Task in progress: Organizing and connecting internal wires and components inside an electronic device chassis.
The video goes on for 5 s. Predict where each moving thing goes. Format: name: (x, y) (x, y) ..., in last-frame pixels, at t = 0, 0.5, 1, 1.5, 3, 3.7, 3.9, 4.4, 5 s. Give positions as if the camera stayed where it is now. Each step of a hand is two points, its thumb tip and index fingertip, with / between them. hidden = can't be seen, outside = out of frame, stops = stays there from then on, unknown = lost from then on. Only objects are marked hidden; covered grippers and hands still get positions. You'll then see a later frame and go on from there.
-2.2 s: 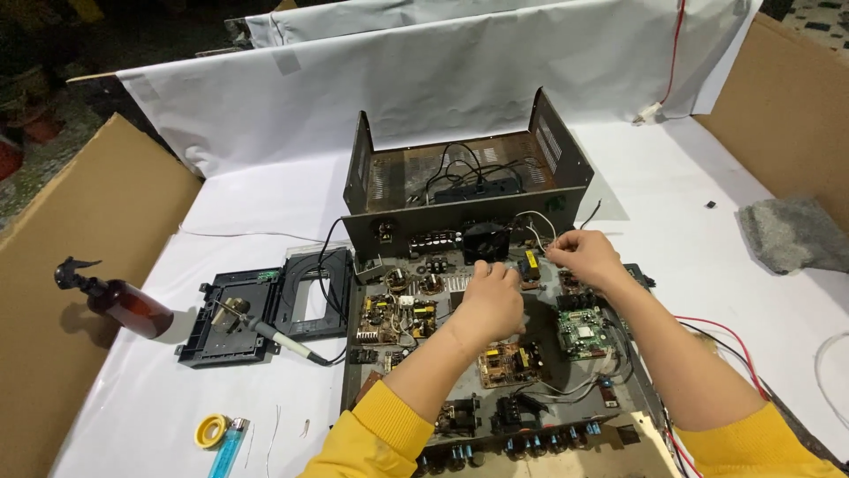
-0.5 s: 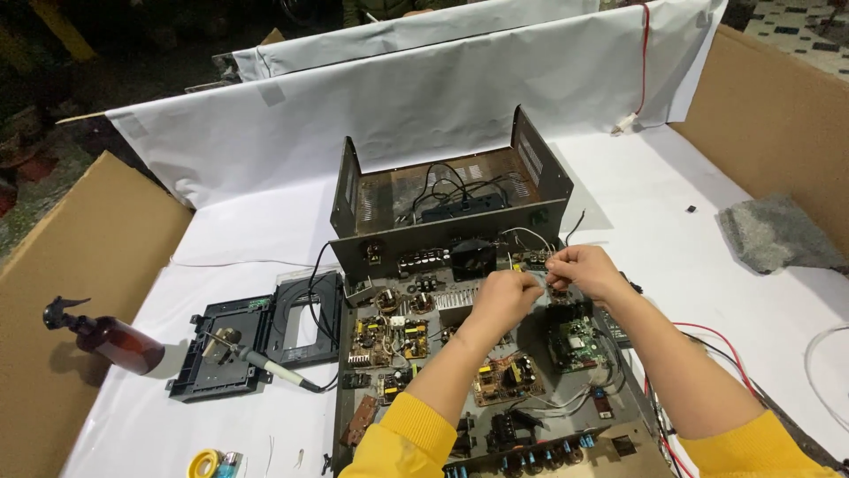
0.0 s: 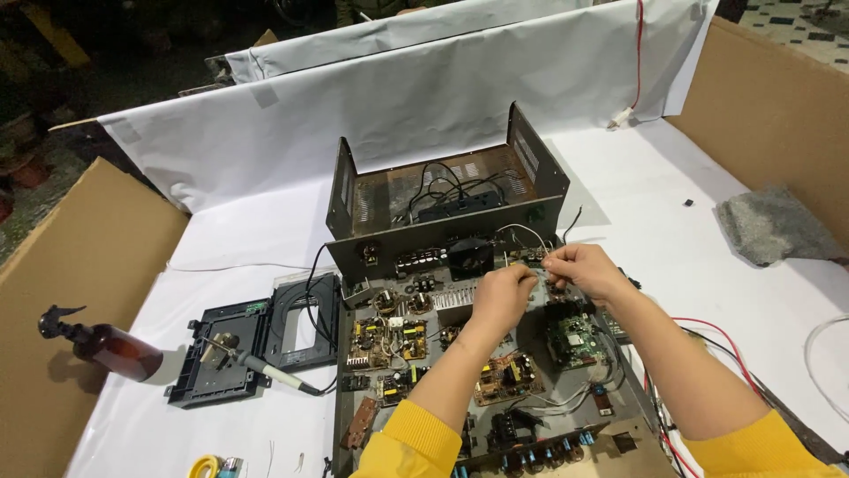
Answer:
right hand: (547, 264)/(546, 263) (554, 268)/(558, 245) (535, 276)/(532, 268) (540, 275)/(539, 281) (537, 276)/(538, 278) (537, 274)/(536, 269) (534, 272)/(535, 271) (531, 273)/(533, 279) (556, 259)/(546, 262)

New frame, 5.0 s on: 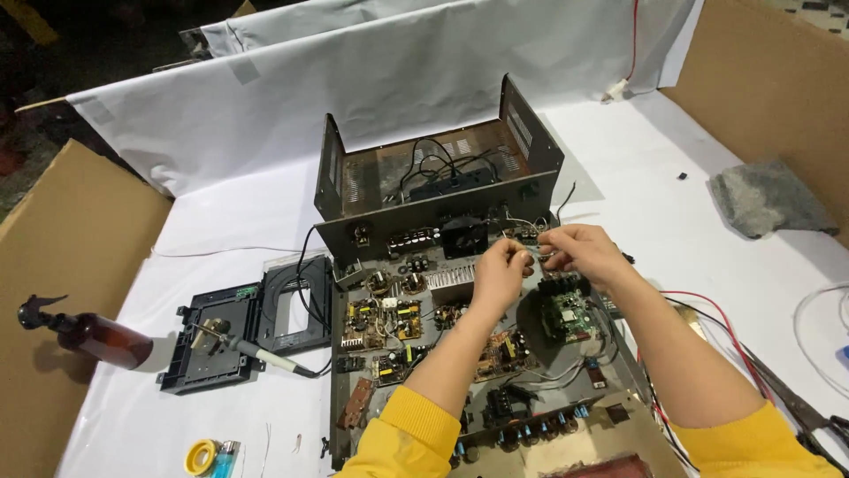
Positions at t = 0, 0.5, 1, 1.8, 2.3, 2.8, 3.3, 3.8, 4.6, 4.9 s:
right hand: (551, 235)/(541, 238) (530, 248)/(528, 250) (552, 227)/(545, 229) (529, 248)/(530, 246) (530, 242)/(532, 244) (531, 243)/(529, 248) (529, 247)/(529, 246) (536, 245)/(530, 252) (532, 233)/(520, 231) (520, 239)/(517, 237)

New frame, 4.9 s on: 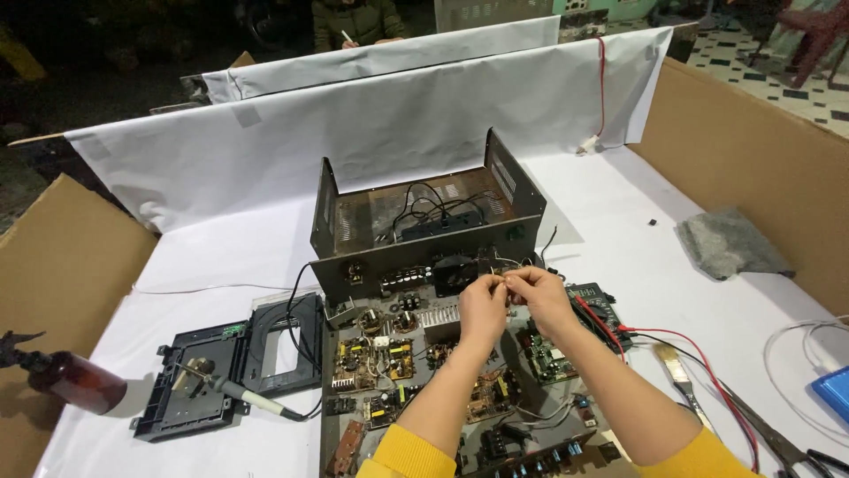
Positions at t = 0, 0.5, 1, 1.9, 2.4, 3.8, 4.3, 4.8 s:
right hand: (506, 279)/(503, 277) (512, 276)/(510, 278) (530, 262)/(511, 266) (505, 278)/(512, 283) (517, 269)/(509, 273) (505, 278)/(508, 281) (515, 264)/(506, 263) (505, 272)/(501, 270)

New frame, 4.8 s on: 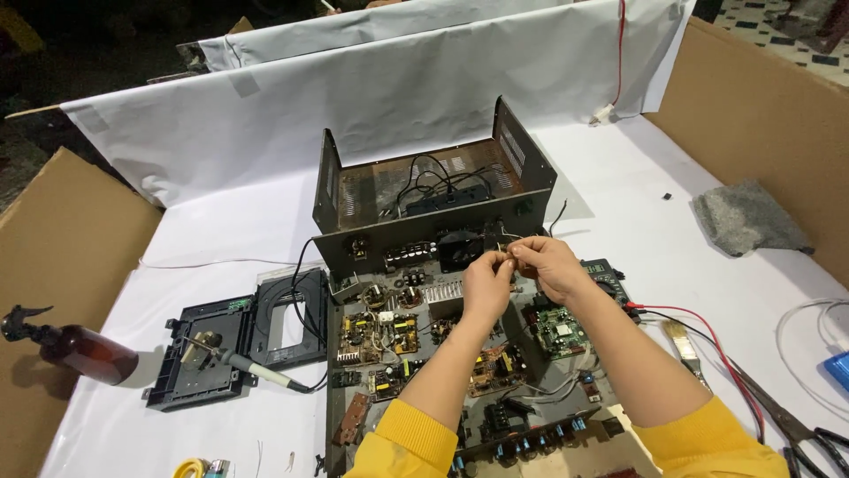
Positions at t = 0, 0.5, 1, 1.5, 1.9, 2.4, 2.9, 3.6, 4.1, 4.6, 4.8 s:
right hand: (513, 248)/(509, 246) (508, 252)/(504, 249) (511, 247)/(504, 247) (504, 250)/(504, 251) (505, 251)/(503, 250) (508, 253)/(508, 251) (523, 241)/(510, 238) (563, 221)/(562, 195) (577, 279)/(577, 268) (534, 269)/(535, 266) (537, 251)/(537, 253)

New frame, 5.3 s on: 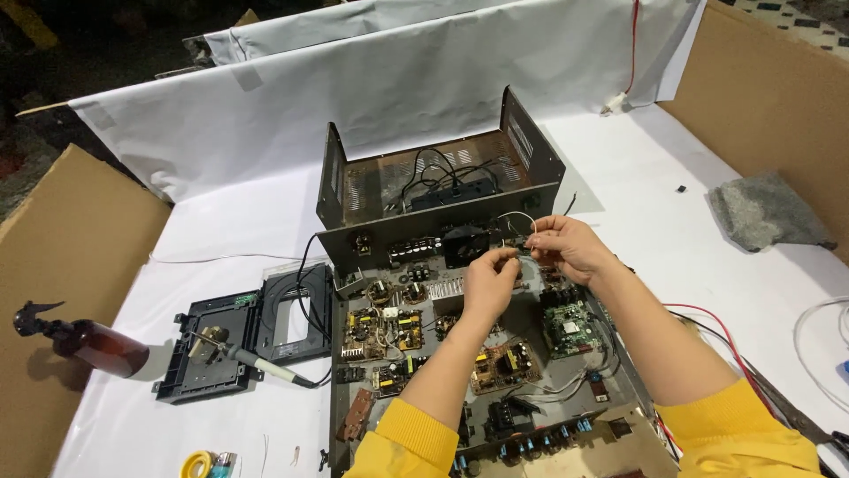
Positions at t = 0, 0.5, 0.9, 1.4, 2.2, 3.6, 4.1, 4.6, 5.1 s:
left hand: (512, 263)/(516, 254) (522, 262)/(516, 252) (515, 266)/(516, 263) (517, 267)/(520, 266) (517, 268)/(520, 268) (520, 266)/(519, 267) (531, 270)/(516, 241) (514, 256)/(513, 249) (515, 259)/(517, 253)
right hand: (532, 243)/(533, 229) (524, 244)/(524, 227) (525, 245)/(526, 227) (522, 245)/(525, 224) (523, 247)/(525, 226) (520, 254)/(521, 260) (536, 235)/(534, 236) (526, 242)/(527, 239) (516, 241)/(517, 240)

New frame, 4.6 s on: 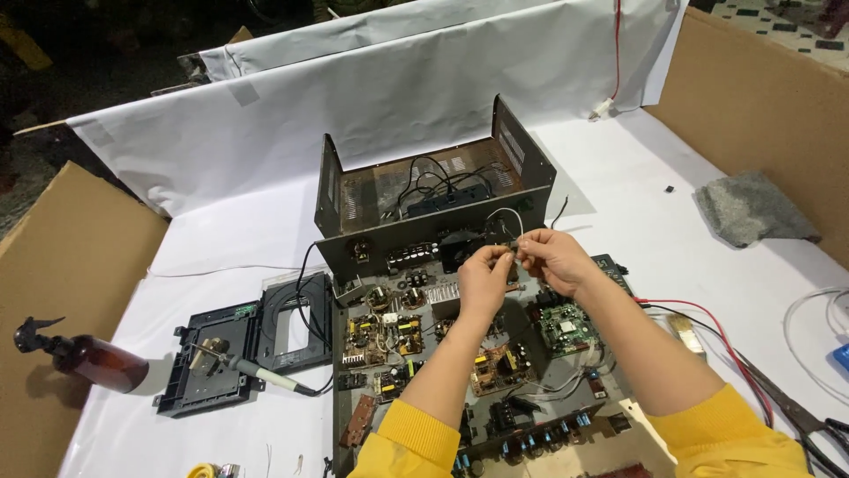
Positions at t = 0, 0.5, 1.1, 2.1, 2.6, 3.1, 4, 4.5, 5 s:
right hand: (519, 244)/(519, 241) (510, 243)/(510, 242) (505, 242)/(503, 246) (505, 239)/(504, 248) (499, 241)/(501, 246) (502, 251)/(506, 260) (505, 242)/(505, 249) (500, 248)/(504, 254) (538, 252)/(535, 226)

